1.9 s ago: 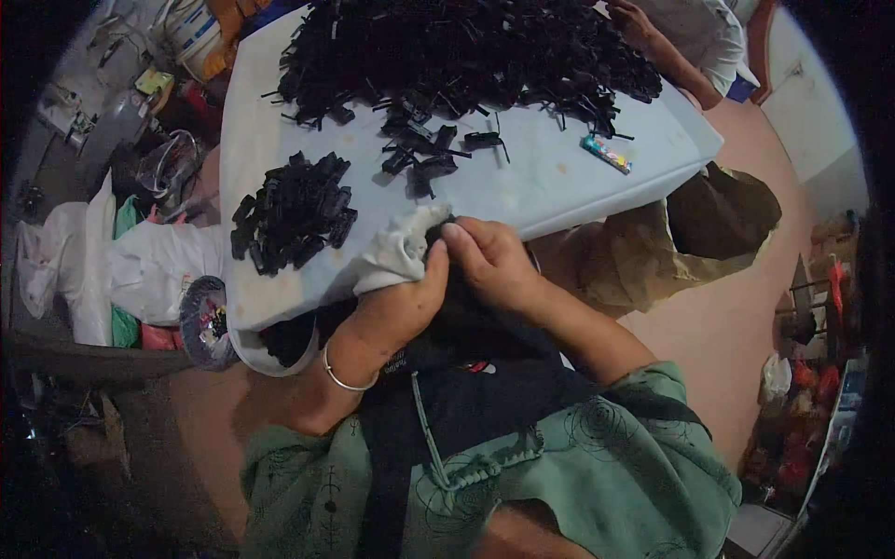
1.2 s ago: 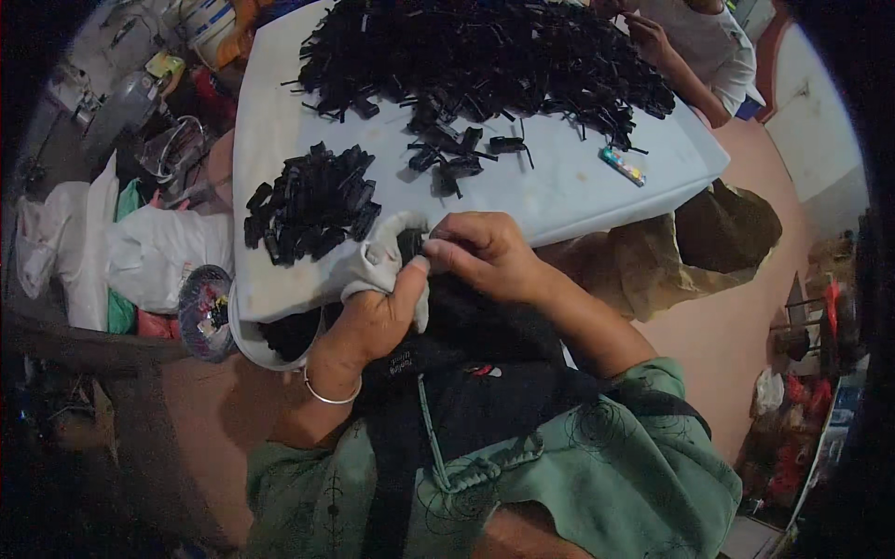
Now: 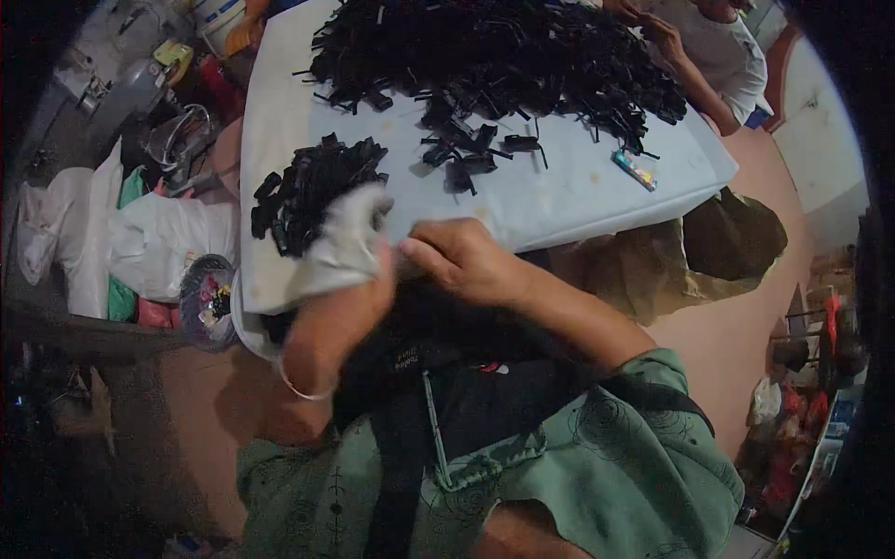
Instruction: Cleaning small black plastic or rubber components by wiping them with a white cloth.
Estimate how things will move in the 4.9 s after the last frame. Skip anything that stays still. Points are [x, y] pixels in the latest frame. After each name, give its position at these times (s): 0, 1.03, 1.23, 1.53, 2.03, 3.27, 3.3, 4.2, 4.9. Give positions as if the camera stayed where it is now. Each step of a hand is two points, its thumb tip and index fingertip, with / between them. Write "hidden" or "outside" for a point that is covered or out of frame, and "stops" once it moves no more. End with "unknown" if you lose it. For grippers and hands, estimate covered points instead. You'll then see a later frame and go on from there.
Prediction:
white cloth: [344, 246] [355, 223] [379, 233] [388, 241] [404, 259] [381, 247] [392, 255] [425, 247] [426, 244]
small black plastic part: [383, 240] [389, 206] [421, 218] [428, 232] [431, 255] [374, 218] stops
small black plastic part: [478, 165] [478, 165] [478, 165] [478, 165] [478, 165] [484, 161] [492, 163] [464, 235] [466, 222]
left hand: [381, 239]/[383, 206] [380, 214]/[381, 187] [402, 241]/[405, 211] [407, 249]/[411, 213] [438, 273]/[451, 237] [419, 233]/[420, 205] [428, 236]/[429, 211] [469, 243]/[469, 218] [461, 242]/[462, 208]
right hand: [408, 247]/[415, 250] [451, 238]/[447, 213] [449, 254]/[447, 235] [462, 281]/[464, 264] [463, 256]/[474, 260] [493, 194]/[506, 192] [498, 196]/[510, 195] [469, 236]/[476, 251] [466, 228]/[466, 247]

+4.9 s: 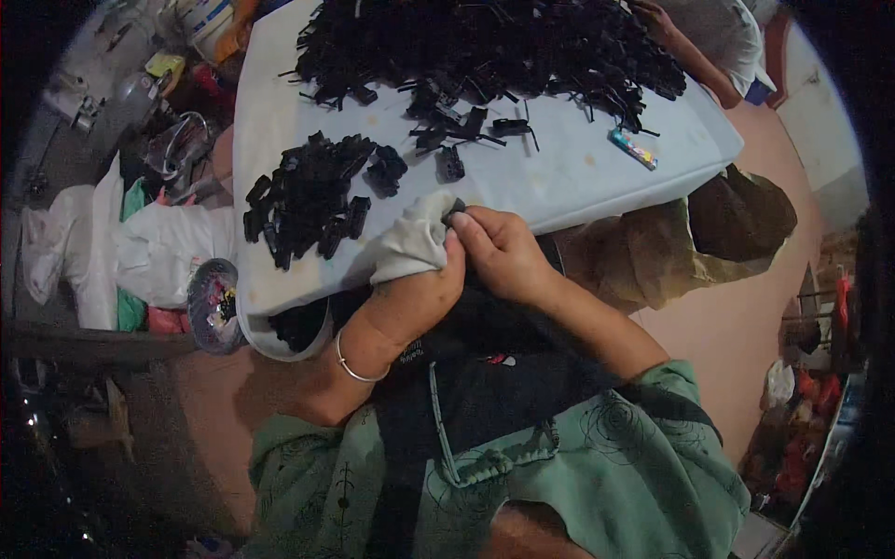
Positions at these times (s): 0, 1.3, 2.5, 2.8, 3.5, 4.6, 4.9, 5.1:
white cloth: [415, 239] [390, 227] [410, 247] [326, 197] [423, 220] [409, 242] [406, 241] [402, 232]
small black plastic part: [454, 214] [433, 206] [447, 235] hidden hidden hidden hidden hidden
small black plastic part: [429, 140] [429, 140] [429, 140] [429, 140] [477, 222] [443, 226] [446, 222] [445, 216]
left hand: [451, 234]/[450, 200] [438, 223]/[432, 198] [442, 254]/[445, 225] [370, 192]/[364, 142] [465, 230]/[475, 201] [451, 233]/[448, 212] [448, 237]/[444, 215] [447, 230]/[439, 202]
right hand: [455, 220]/[458, 239] [473, 236]/[469, 234] [449, 246]/[459, 256] [445, 195]/[470, 184] [488, 238]/[495, 209] [452, 218]/[458, 244] [453, 224]/[456, 250] [459, 218]/[455, 239]

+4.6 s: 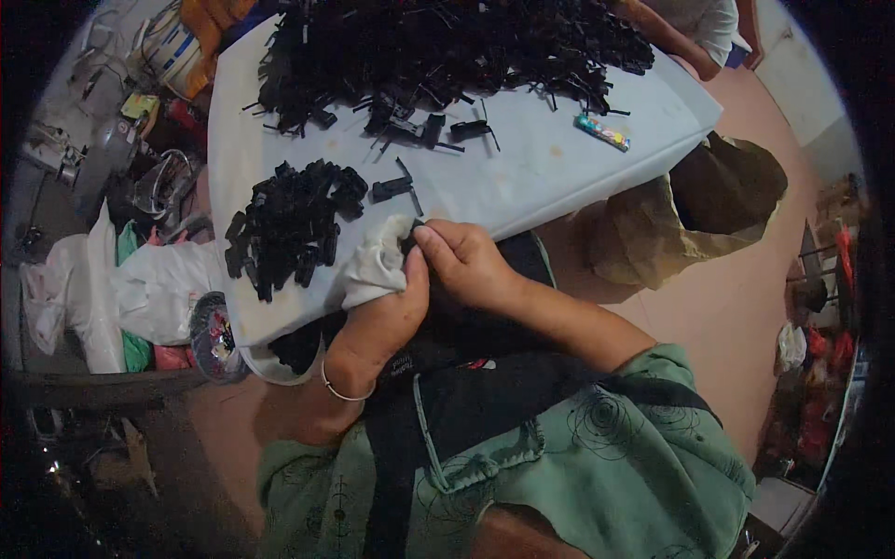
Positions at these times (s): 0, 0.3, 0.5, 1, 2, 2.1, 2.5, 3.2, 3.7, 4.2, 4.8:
white cloth: [378, 261] [375, 261] [370, 253] [376, 255] [367, 264] [366, 266] [287, 230] [359, 248] [373, 259] [348, 242] [368, 248]
small black plastic part: [390, 189] [390, 189] [390, 189] [390, 189] [390, 189] [390, 189] [390, 189] [399, 225] [410, 234] [372, 219] [398, 234]
small black plastic part: [413, 240] [413, 236] [412, 230] [405, 236] [391, 249] [391, 250] hidden hidden hidden hidden hidden
left hand: [418, 247]/[413, 226] [415, 252]/[409, 230] [414, 244]/[404, 218] [410, 251]/[414, 222] [398, 267]/[397, 251] [400, 268]/[397, 253] [320, 210]/[310, 171] [397, 231]/[393, 215] [412, 243]/[407, 222] [375, 231]/[364, 199] [402, 248]/[407, 220]
right hand: [418, 232]/[429, 256] [418, 239]/[427, 263] [424, 232]/[425, 252] [425, 250]/[429, 249] [404, 253]/[412, 276] [403, 254]/[411, 276] [403, 213]/[415, 218] [408, 276]/[426, 262] [413, 232]/[428, 245] [431, 248]/[425, 236] [422, 239]/[431, 247]

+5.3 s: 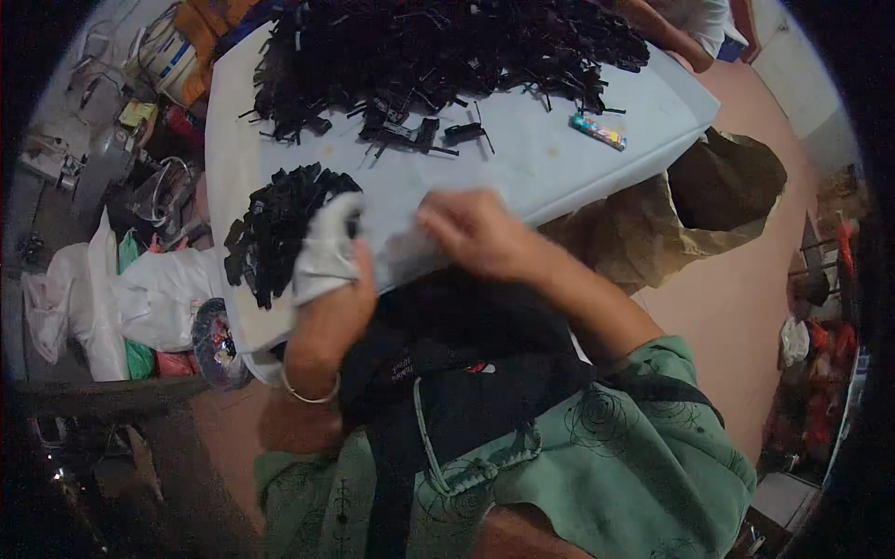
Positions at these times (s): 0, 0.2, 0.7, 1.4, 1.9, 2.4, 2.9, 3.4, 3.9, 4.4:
white cloth: [329, 249] [266, 247] [408, 286] [377, 258] [376, 264] [362, 248] [373, 251] [318, 243] [358, 240] [373, 253]
small black plastic part: [463, 134] [466, 132] [468, 281] [414, 240] [410, 238] [390, 224] [401, 239] [344, 226] hidden hidden
small black plastic part: [427, 134] [427, 134] [427, 134] [427, 134] [427, 134] [427, 134] [427, 134] [427, 134] [396, 220] [413, 237]
left hand: [360, 237]/[355, 199] [294, 222]/[277, 185] [451, 298]/[470, 264] [419, 251]/[424, 236] [412, 250]/[402, 220] [403, 245]/[397, 216] [412, 254]/[417, 229] [353, 243]/[349, 204] [401, 223]/[393, 195] [419, 251]/[416, 226]
right hand: [420, 220]/[432, 221] [490, 153]/[507, 150] [469, 248]/[482, 262] [422, 226]/[441, 219] [418, 236]/[428, 257] [432, 249]/[432, 243] [428, 245]/[436, 254] [435, 199]/[449, 204] [448, 254]/[445, 244] [429, 239]/[442, 250]

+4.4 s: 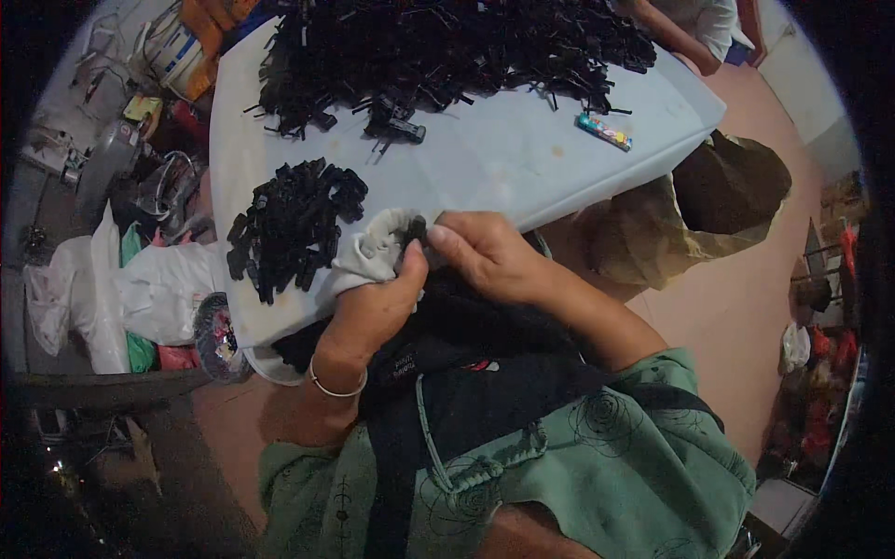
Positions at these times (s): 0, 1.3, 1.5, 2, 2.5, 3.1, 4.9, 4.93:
white cloth: [375, 250] [376, 250] [382, 251] [376, 252] [366, 253] [277, 233] [369, 240] [364, 240]
small black plastic part: [415, 235] [409, 231] [415, 240] [405, 237] [391, 238] hidden hidden hidden
small black plastic part: [407, 133] [407, 133] [407, 133] [407, 133] [407, 133] [398, 129] [407, 218] [397, 216]
left hand: [421, 249]/[418, 224] [409, 250]/[411, 220] [419, 259]/[427, 229] [405, 257]/[405, 231] [400, 259]/[396, 237] [314, 213]/[302, 175] [415, 246]/[413, 215] [409, 240]/[405, 210]
right hand: [431, 237]/[444, 248] [428, 247]/[436, 239] [423, 244]/[439, 247] [413, 244]/[427, 259] [400, 237]/[418, 261] [423, 145]/[429, 131] [421, 223]/[430, 234] [425, 223]/[431, 230]

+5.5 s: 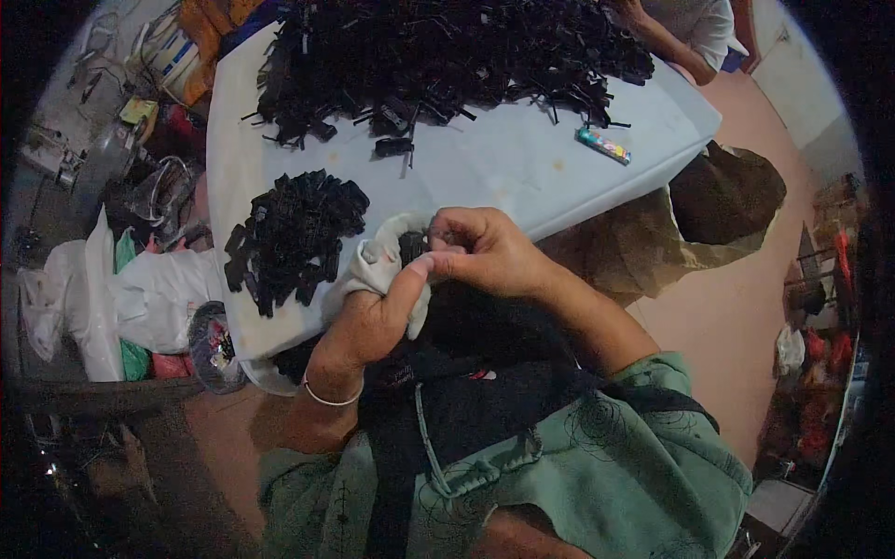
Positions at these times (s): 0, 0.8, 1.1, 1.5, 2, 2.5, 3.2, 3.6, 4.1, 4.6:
white cloth: [380, 263] [274, 245] [313, 254] [403, 280] [362, 256] [370, 267] [351, 251] [372, 256] [382, 270] [372, 218]
small black plastic part: [393, 147] [393, 147] [406, 154] [471, 277] [411, 239] [424, 244] [382, 224] [409, 241] [400, 257] hidden
small pile of black plastic parts: [292, 236] [292, 236] [292, 236] [292, 236] [292, 236] [292, 236] [292, 236] [292, 236] [292, 236] [267, 257]
left hand: [415, 265]/[422, 234] [313, 220]/[305, 183] [348, 232]/[344, 203] [454, 296]/[465, 258] [415, 255]/[422, 232] [418, 262]/[412, 228] [389, 236]/[380, 211] [410, 257]/[416, 225] [413, 274]/[409, 248] [406, 218]/[385, 199]
right hand: [427, 263]/[437, 259] [405, 168]/[429, 167] [431, 160]/[452, 158] [450, 228]/[456, 240] [441, 277]/[441, 248] [427, 240]/[443, 249] [433, 253]/[433, 243] [426, 255]/[436, 264] [414, 258]/[425, 273] [313, 154]/[311, 160]

